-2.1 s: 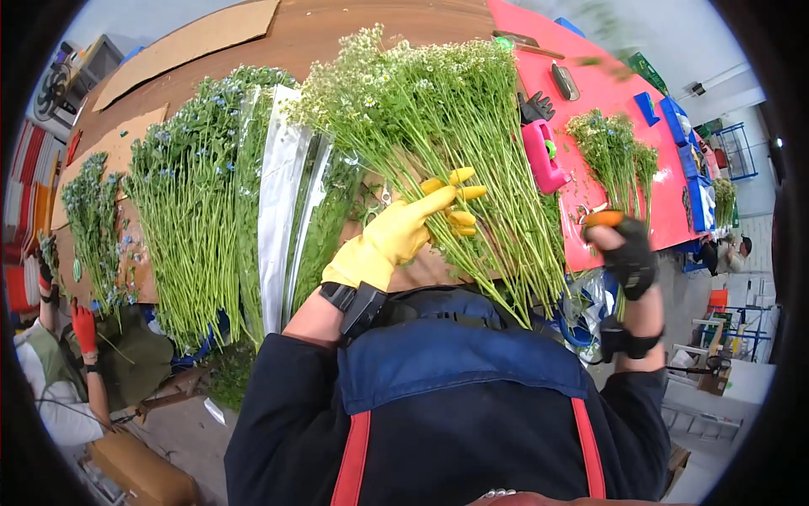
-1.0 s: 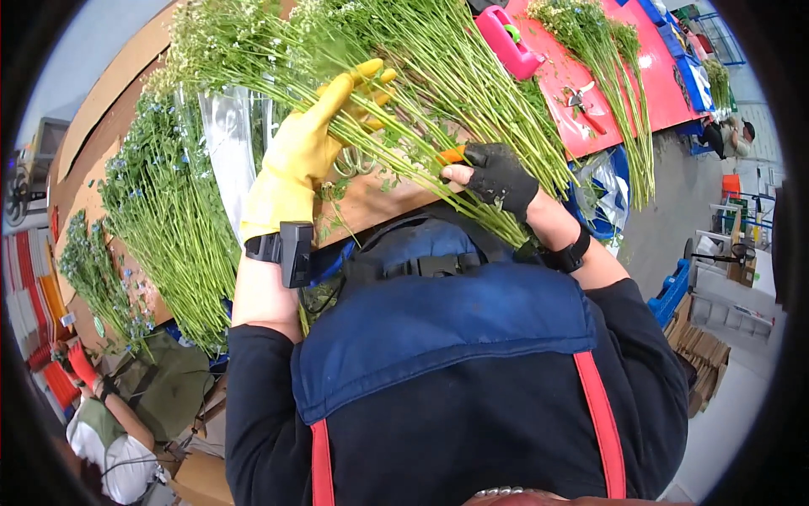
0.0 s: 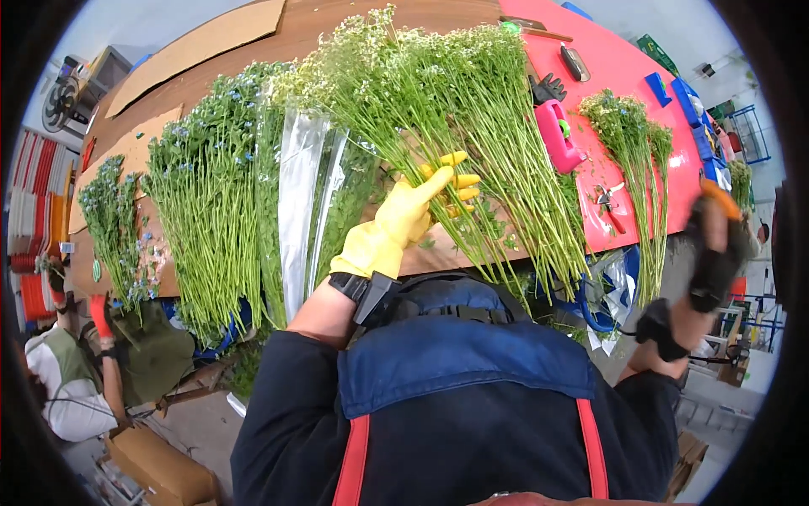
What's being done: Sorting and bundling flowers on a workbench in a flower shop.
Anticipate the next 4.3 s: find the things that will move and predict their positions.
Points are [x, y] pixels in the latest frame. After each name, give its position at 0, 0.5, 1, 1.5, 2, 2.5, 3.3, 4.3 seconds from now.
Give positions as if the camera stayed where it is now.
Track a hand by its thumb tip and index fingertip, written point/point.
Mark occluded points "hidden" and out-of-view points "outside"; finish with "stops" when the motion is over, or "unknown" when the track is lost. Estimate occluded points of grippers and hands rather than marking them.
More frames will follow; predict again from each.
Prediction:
bunch of white and blue flowers: [404, 158] [407, 161] [409, 165] [422, 163] [430, 162] [420, 164] [425, 156] [265, 281]
left hand: [448, 169]/[461, 157] [450, 167]/[469, 162] [421, 129]/[440, 131] [436, 128]/[450, 130] [449, 145]/[456, 137] [451, 161]/[449, 151] [472, 164]/[487, 152] [317, 334]/[329, 255]
right hand: [711, 207]/[706, 188] [470, 210]/[469, 208] [476, 253]/[480, 248] [486, 254]/[505, 261] [525, 205]/[519, 206] [523, 184]/[527, 173] [623, 187]/[619, 176] [403, 325]/[397, 310]

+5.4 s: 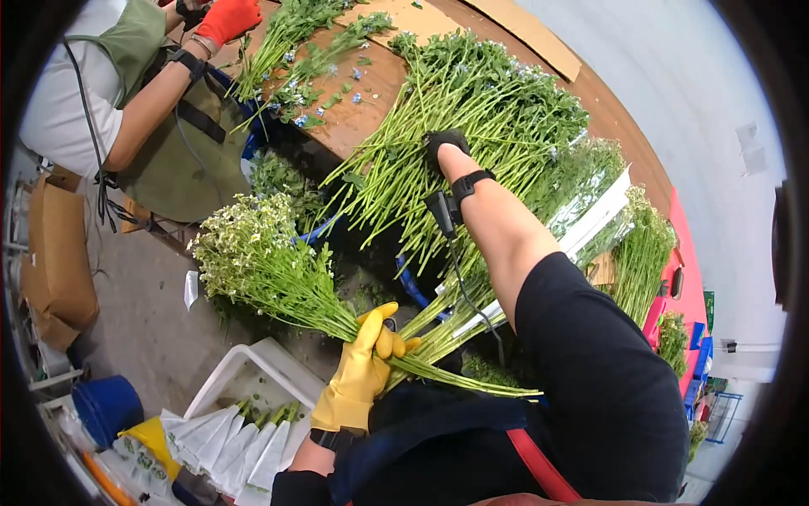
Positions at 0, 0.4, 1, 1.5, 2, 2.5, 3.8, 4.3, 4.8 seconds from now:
bunch of white and blue flowers: [331, 316] [322, 321] [387, 293] [405, 289] [409, 305] [404, 304] [386, 308] [347, 306] [340, 303]
blue flower stems: hidden [439, 119] [524, 183] [437, 214] [434, 247] [465, 230] hidden hidden hidden
left hand: [378, 315]/[397, 311] [368, 322]/[383, 311] [437, 305]/[450, 290] [465, 306]/[484, 302] [459, 309]/[478, 303] [456, 315]/[471, 311] [448, 343]/[455, 316] [395, 314]/[414, 302] [394, 313]/[417, 294]
right hand: [431, 165]/[441, 154] [432, 138]/[431, 141] [530, 277]/[522, 273] [499, 315]/[490, 311] [488, 325]/[481, 323] [489, 323]/[487, 317] [455, 354]/[462, 353] [430, 169]/[431, 166] [428, 122]/[430, 121]

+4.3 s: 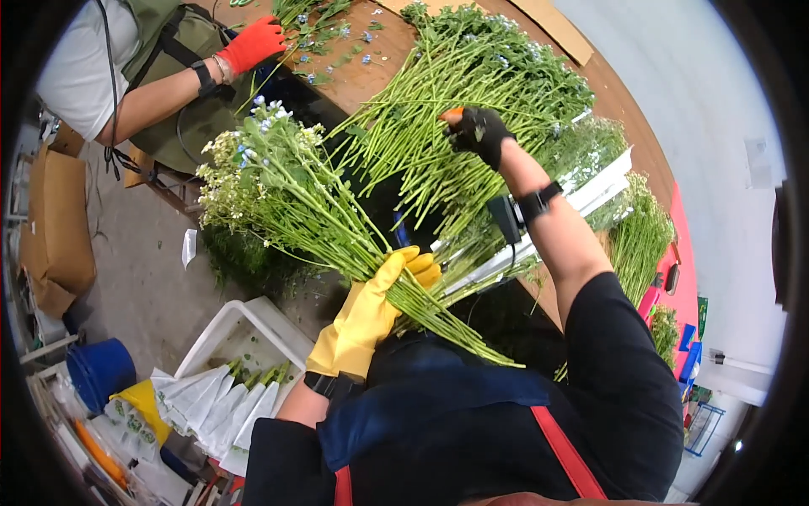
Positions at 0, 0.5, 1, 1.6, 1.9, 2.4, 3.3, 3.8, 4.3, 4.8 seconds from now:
bunch of white and blue flowers: [348, 247] [341, 243] [352, 243] [411, 238] [437, 234] [561, 237] [630, 346] [624, 328] [647, 341] [633, 334]
left hand: [395, 257]/[415, 250] [395, 255]/[419, 241] [397, 257]/[425, 248] [457, 270]/[476, 262] [493, 260]/[502, 259] [557, 347]/[578, 341] [627, 351]/[628, 341] [622, 342]/[618, 337] [646, 361]/[637, 356] [640, 351]/[632, 348]
right hand: [442, 128]/[443, 125] [444, 88]/[446, 88] [509, 129]/[510, 132] [471, 305]/[476, 302] [481, 319]/[500, 291] [547, 337]/[555, 322] [645, 418]/[650, 416] [635, 317]/[633, 317] [633, 347]/[635, 341] [632, 342]/[634, 334]

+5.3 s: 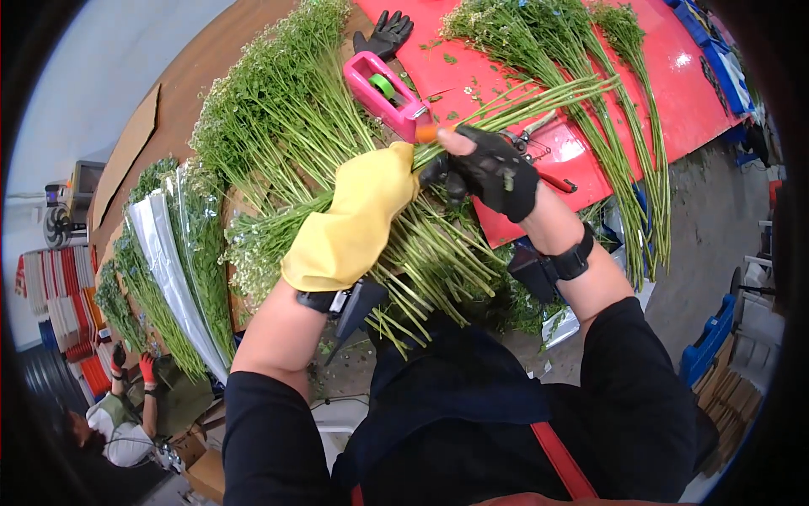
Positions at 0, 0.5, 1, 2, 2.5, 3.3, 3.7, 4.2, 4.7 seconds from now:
bunch of white and blue flowers: [392, 171] [440, 242] [414, 224] hidden hidden hidden hidden hidden hidden
bunch of white flowers: hidden hidden hidden hidden hidden [197, 79] [83, 82] [121, 222] [192, 299]
left hand: [417, 172]/[396, 170] [477, 256]/[443, 305] [448, 237]/[418, 221] [344, 302]/[346, 299] [385, 316]/[390, 293] [221, 326]/[216, 312] [221, 323]/[218, 310] [154, 340]/[161, 303] [192, 320]/[198, 295]
right hand: [440, 136]/[424, 153] [465, 227]/[458, 183] [490, 281]/[492, 258] [401, 287]/[404, 277] [358, 276]/[378, 248] [295, 21]/outside unknown

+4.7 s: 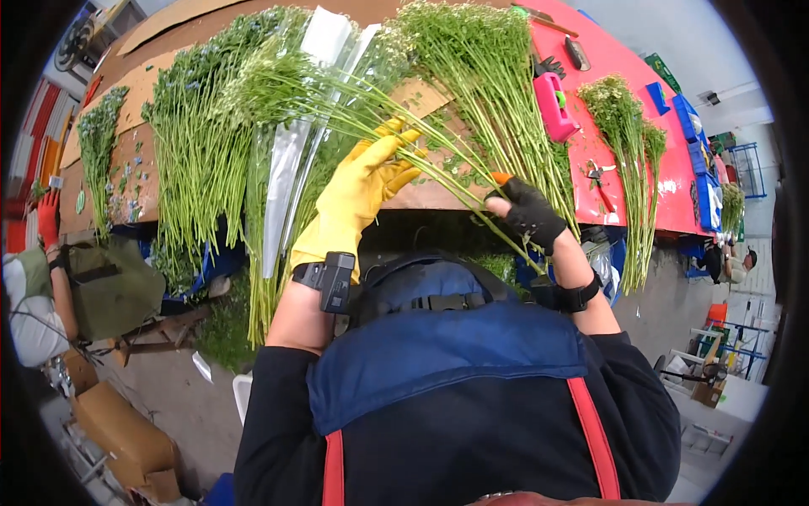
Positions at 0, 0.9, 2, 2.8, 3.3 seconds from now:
bunch of white flowers: [373, 126] [356, 127] [406, 150] [437, 110] [426, 113]
left hand: [388, 140]/[399, 125] [420, 179]/[426, 156] [468, 177]/[473, 178] [479, 100]/[486, 101] [451, 109]/[461, 114]
right hand: [485, 199]/[487, 182] [505, 209]/[506, 206] [541, 248]/[530, 259] [491, 209]/[488, 215] [522, 129]/[524, 131]

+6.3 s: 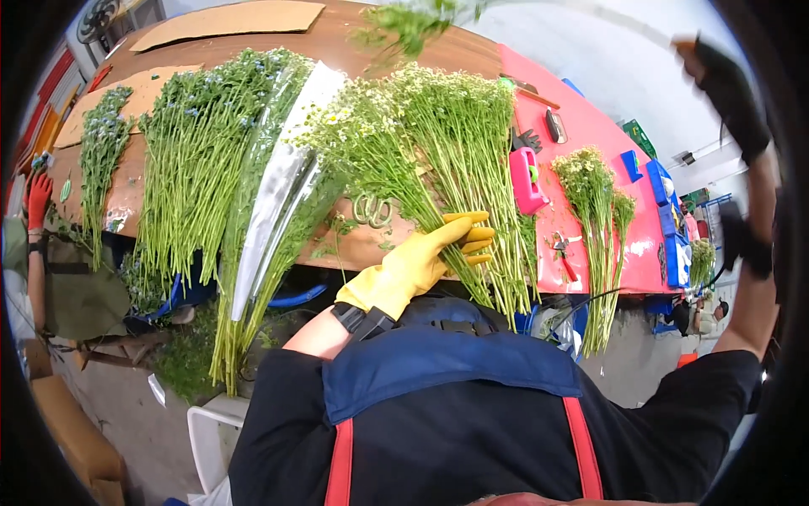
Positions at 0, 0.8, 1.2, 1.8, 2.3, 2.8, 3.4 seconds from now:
bunch of white flowers: [417, 202] [404, 212] [393, 218] [375, 231] [380, 252] [397, 254] [430, 257]
leafy green flower stem: [544, 6] [445, 195] [432, 209] [447, 214] [543, 199] [598, 255] [618, 289]
left hand: [453, 223]/[476, 220] [436, 215]/[459, 208] [426, 223]/[445, 214] [404, 232]/[417, 223] [398, 236]/[407, 227] [408, 231]/[420, 223] [445, 236]/[454, 230]
right hand: [733, 101]/[725, 87] [486, 285]/[487, 278] [484, 283]/[487, 273] [490, 276]/[498, 269] [543, 269]/[540, 266] [585, 306]/[584, 304] [584, 353]/[584, 352]

